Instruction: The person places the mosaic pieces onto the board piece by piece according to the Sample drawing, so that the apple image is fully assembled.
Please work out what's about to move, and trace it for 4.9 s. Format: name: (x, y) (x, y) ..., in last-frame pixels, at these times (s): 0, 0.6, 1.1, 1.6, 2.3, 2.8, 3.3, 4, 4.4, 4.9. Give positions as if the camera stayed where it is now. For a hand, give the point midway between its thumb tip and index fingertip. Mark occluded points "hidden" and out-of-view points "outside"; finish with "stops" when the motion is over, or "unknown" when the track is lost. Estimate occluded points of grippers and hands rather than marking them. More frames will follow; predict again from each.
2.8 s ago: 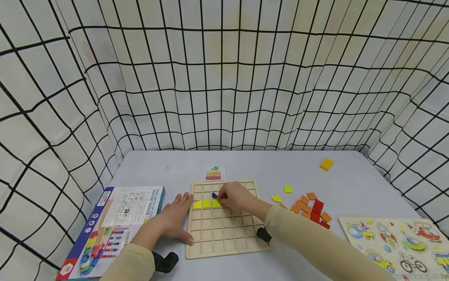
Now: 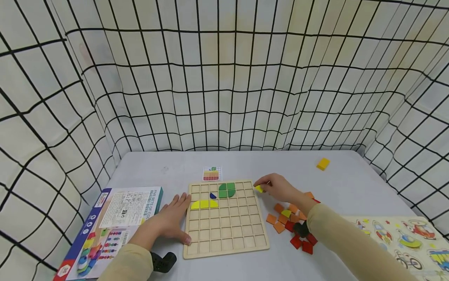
yellow quarter-circle tile: (259, 189) (226, 201) (224, 204) stops
yellow square tile: (285, 189) (285, 189) (285, 189) (285, 189) (285, 189) (285, 188) (260, 189) (233, 201) stops
right hand: (249, 186) (218, 198) (213, 201) (218, 199) (272, 185) (275, 189) (252, 188) (225, 196) stops

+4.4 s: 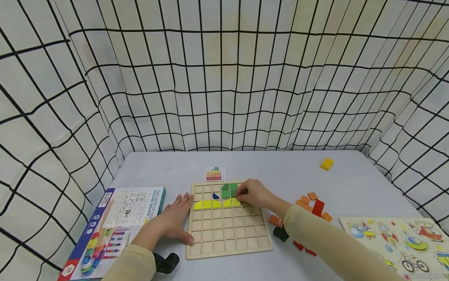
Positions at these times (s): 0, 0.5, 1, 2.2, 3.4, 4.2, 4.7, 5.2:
yellow quarter-circle tile: (290, 214) (290, 214) (290, 214) (289, 214) (246, 201) stops
right hand: (227, 198) (231, 198) (248, 194) (278, 215) (238, 198) (237, 201) (251, 198) (271, 207)

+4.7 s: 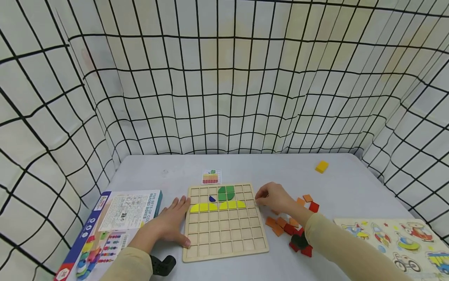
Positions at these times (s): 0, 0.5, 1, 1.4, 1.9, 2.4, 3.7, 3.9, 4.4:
orange square tile: (276, 211) (276, 209) (275, 210) (266, 204) (244, 210) stops
right hand: (247, 200) (267, 209) (266, 209) (256, 203) (237, 206) (234, 208) (260, 219) (261, 222) (261, 214)

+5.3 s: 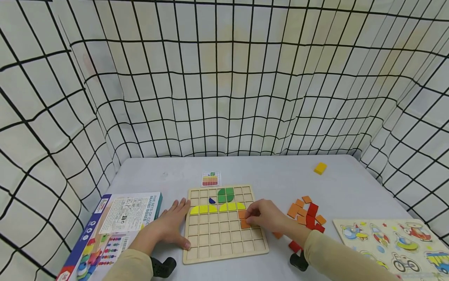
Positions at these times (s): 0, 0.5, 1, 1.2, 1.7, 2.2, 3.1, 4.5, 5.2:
orange square tile: (281, 224) (281, 224) (281, 224) (281, 224) (281, 224) (279, 222) (279, 221) (234, 216) (233, 215)
right hand: (236, 220) (236, 221) (238, 224) (241, 221) (265, 222) (268, 223) (269, 219) (224, 212) (235, 211)

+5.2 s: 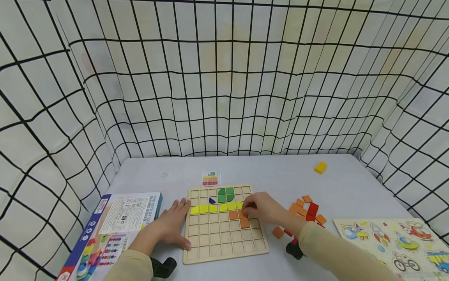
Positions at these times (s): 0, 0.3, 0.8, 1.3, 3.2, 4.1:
orange square tile: (278, 232) (278, 232) (278, 231) (271, 222) (235, 225) (235, 225)
right hand: (235, 211) (256, 220) (267, 231) (262, 220) (230, 218) (292, 195)

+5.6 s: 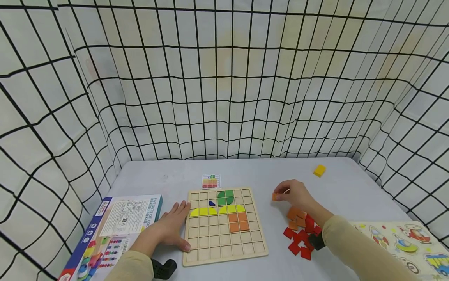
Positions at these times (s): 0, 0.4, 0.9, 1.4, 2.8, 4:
orange square tile: (275, 197) (247, 204) (225, 215) (224, 218) stops
right hand: (266, 195) (239, 201) (218, 211) (215, 215) (258, 205) (273, 210)

